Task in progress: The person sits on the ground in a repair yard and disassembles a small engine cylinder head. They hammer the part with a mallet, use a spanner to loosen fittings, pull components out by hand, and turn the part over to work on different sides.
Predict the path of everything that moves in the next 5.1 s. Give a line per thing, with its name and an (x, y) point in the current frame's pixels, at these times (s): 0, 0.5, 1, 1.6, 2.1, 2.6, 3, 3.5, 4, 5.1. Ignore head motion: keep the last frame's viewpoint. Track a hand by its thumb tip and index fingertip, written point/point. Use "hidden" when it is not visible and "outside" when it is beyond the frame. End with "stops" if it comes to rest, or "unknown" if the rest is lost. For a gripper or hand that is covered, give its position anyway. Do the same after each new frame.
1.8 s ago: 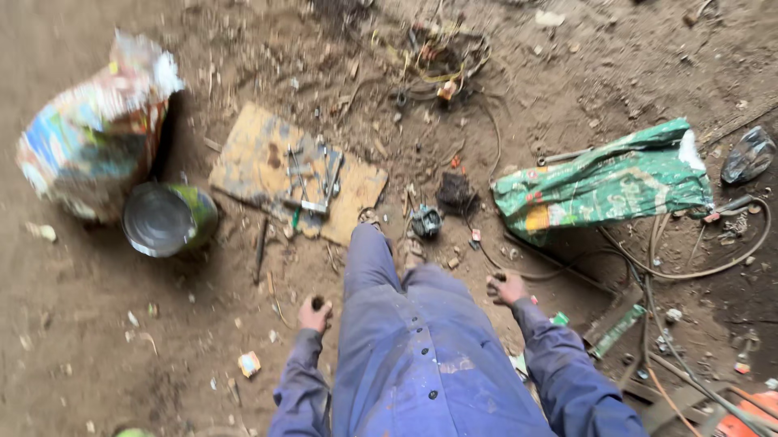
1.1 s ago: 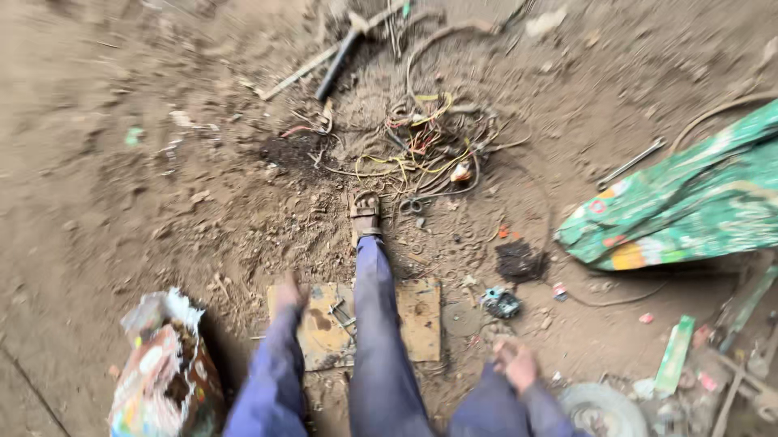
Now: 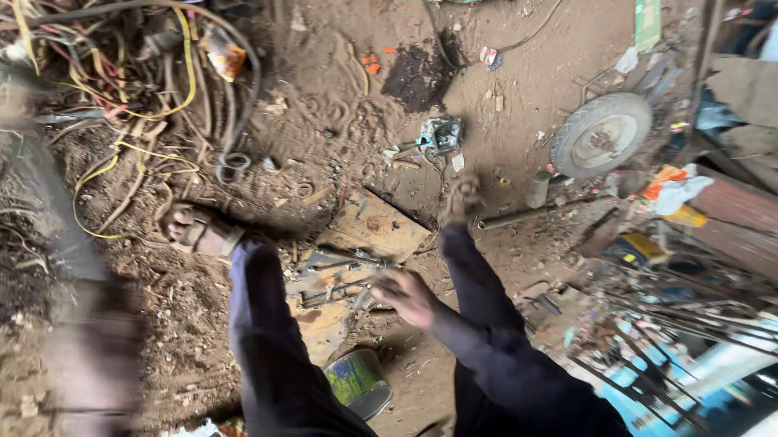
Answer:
metal hammer with dark handle: (55, 206) (557, 196) (513, 173) (582, 176) (642, 172) (543, 117) (437, 181) (612, 151) (499, 132) (422, 199)
left hand: (108, 282)/(118, 286) (523, 290)/(514, 254) (437, 294)/(416, 266) (415, 322)/(402, 301) (415, 332)/(404, 309) (421, 328)/(414, 307) (423, 336)/(412, 315) (428, 338)/(419, 324) (431, 327)/(422, 310) (431, 325)/(422, 307)
right hand: (366, 290)/(364, 283) (485, 214)/(486, 220) (471, 181)/(461, 192) (534, 156)/(514, 163) (626, 165)/(605, 162) (503, 141)/(515, 131) (418, 174)/(417, 191) (594, 132)/(584, 134) (480, 157)/(471, 166) (407, 205)/(413, 209)

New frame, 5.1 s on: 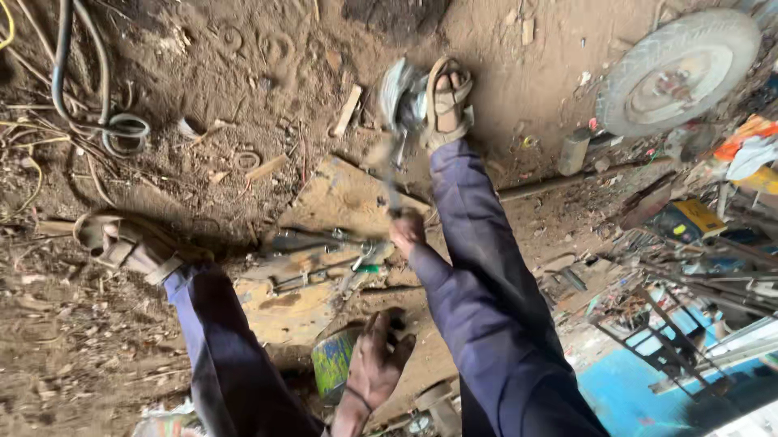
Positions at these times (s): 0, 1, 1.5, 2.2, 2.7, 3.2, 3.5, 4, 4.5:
metal hammer with dark handle: (391, 182) (481, 106) (462, 96) (316, 82) stops
small engine cylinder head with two studs: (406, 97) (406, 97) (396, 111) (355, 202) (358, 199) (378, 204) (382, 190) (380, 174) (385, 169)
left hand: (408, 340)/(399, 315) (422, 135)/(408, 117) (417, 127)/(415, 144) (389, 278)/(393, 281) (383, 280)/(389, 288) (376, 297)/(386, 296) (359, 275)/(367, 276) (358, 264)/(357, 269) (352, 273)/(343, 286)
right hand: (380, 183)/(391, 187) (475, 160)/(464, 156) (468, 138)/(449, 137) (377, 214)/(353, 220) (400, 203)/(366, 201) (400, 228)/(367, 220) (401, 213)/(377, 208) (395, 196)/(368, 188) (399, 187)/(378, 177)

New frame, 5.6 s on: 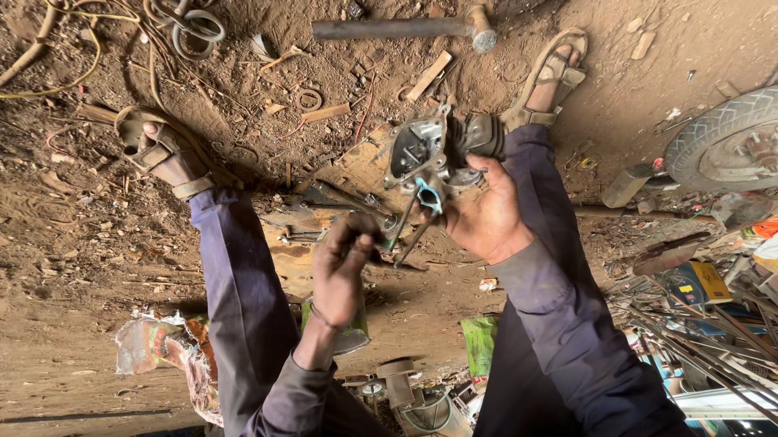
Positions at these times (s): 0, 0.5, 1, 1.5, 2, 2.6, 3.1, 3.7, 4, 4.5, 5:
metal hammer with dark handle: (411, 28) (411, 28) (411, 28) (368, 43) (454, 44) (395, 88) (373, 56) (516, 71) (364, 37) (545, 68) hidden
small engine cylinder head with two studs: (440, 155) (420, 197) (433, 151) (310, 113) (295, 89) (284, 66) (290, 83) (294, 99) (293, 106) (293, 108) (300, 92)
left hand: (378, 238)/(375, 229) (396, 224)/(378, 160) (415, 192)/(377, 153) (337, 116)/(265, 105) (299, 100)/(247, 91) (313, 76)/(245, 62) (302, 73)/(254, 79) (307, 92)/(257, 89) (304, 83)/(254, 88) (303, 95)/(259, 87) (317, 85)/(269, 77)
right hand: (475, 159)/(430, 159) (457, 151)/(419, 175) (469, 109)/(443, 148) (367, 41)/(377, 9) (436, 43)/outside (412, 131)/(418, 107) (395, 86)/(417, 72) (423, 84)/(446, 53) (377, 51)/(389, 35) (403, 83)/(429, 67) (547, 138)/(613, 87)

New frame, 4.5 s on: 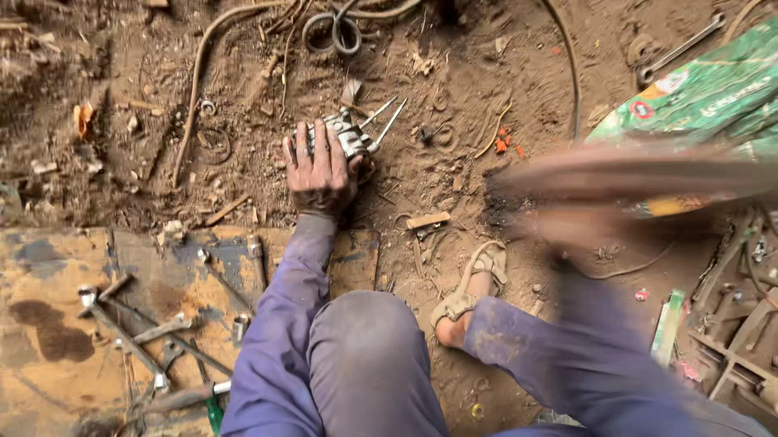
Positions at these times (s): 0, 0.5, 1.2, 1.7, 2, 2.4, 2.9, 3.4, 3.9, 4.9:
metal hammer with dark handle: (644, 180) hidden hidden (630, 103) (677, 187) (474, 157) (457, 208) (503, 257) stops
small engine cylinder head with two studs: (343, 142) (353, 141) (352, 144) (349, 145) (348, 145) (353, 142) (360, 156) (490, 214) (504, 218) (549, 307)
left hand: (370, 137)/(333, 106) (379, 145)/(336, 113) (373, 157)/(336, 127) (380, 150)/(333, 113) (377, 150)/(331, 114) (374, 160)/(336, 116) (366, 176)/(342, 92) (460, 218)/(464, 172) (466, 227)/(468, 191) (497, 346)/(511, 215)
right hand: (507, 158)/(524, 164) outside (738, 148)/(776, 135) (574, 144)/(594, 142) (539, 157)/(563, 154) (461, 190)/(466, 180) (459, 151)/(451, 146) (589, 177)/(594, 172) (593, 179)/(606, 193) (593, 341)/(607, 297)

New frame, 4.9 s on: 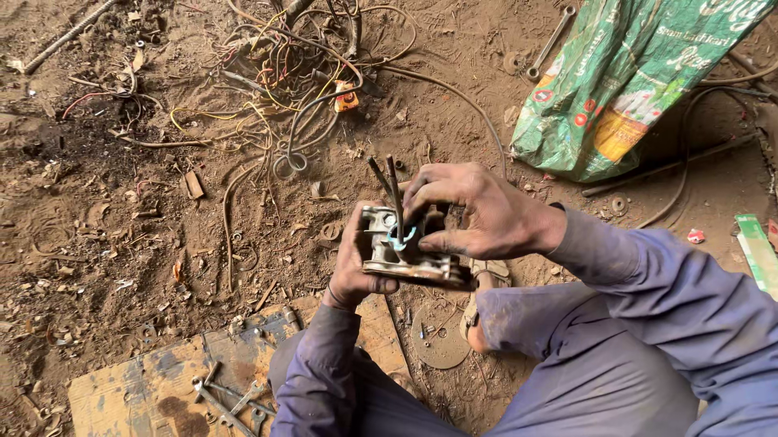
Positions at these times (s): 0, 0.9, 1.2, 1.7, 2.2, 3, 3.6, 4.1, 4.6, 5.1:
small engine cylinder head with two studs: (411, 246) (411, 236) (404, 228) (417, 240) (409, 227) (421, 222) (409, 207) (421, 205) (407, 208) (401, 201)
left hand: (396, 286)/(390, 209) (407, 268)/(391, 204) (411, 253)/(379, 199) (413, 270)/(394, 208) (418, 256)/(378, 198) (431, 244)/(389, 198) (425, 221)/(387, 190) (440, 223)/(393, 187) (420, 221)/(383, 189) (410, 228)/(372, 183)
right hand: (426, 249)/(413, 220) (427, 238)/(424, 227) (442, 219)/(432, 190) (440, 206)/(435, 201) (446, 205)/(421, 187) (431, 112)/(427, 141) (426, 110)/(425, 127) (418, 107)/(432, 129) (423, 114)/(415, 121) (427, 131)/(422, 128)

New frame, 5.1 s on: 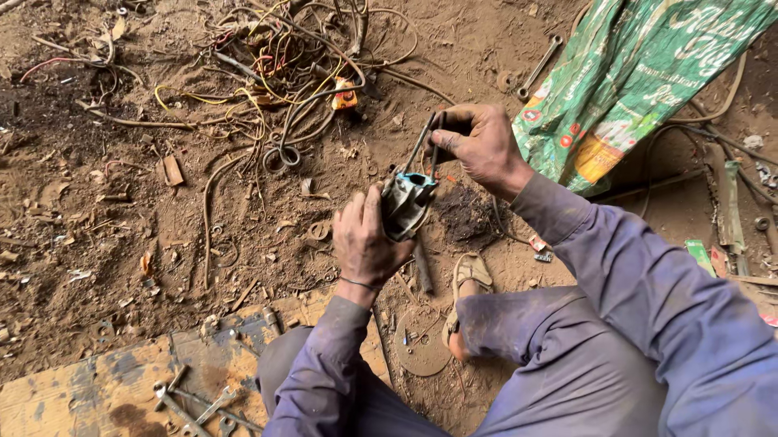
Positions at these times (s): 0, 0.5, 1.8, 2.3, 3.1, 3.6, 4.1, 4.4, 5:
metal hammer with dark handle: (421, 261) (421, 261) (419, 190) (391, 193) (404, 190) (470, 209) (436, 239) (356, 223) (420, 139)
small engine cylinder head with two studs: (407, 204) (383, 205) (339, 224) (346, 220) (349, 225) stops
left hand: (408, 231)/(376, 183) (378, 230)/(362, 202) (351, 245)/(319, 197) (351, 220)/(341, 175) (373, 234)/(338, 198) (271, 221)/(240, 204) (241, 327)/(220, 300) (228, 322)/(219, 300) (240, 331)/(222, 312)
right hand: (435, 136)/(430, 133) (420, 155)/(418, 159) (411, 208)/(418, 213) (389, 203)/(400, 217) (402, 207)/(410, 218) (476, 220)/(485, 229) (461, 249)/(468, 250) (397, 232)/(407, 228) (492, 116)/(474, 127)

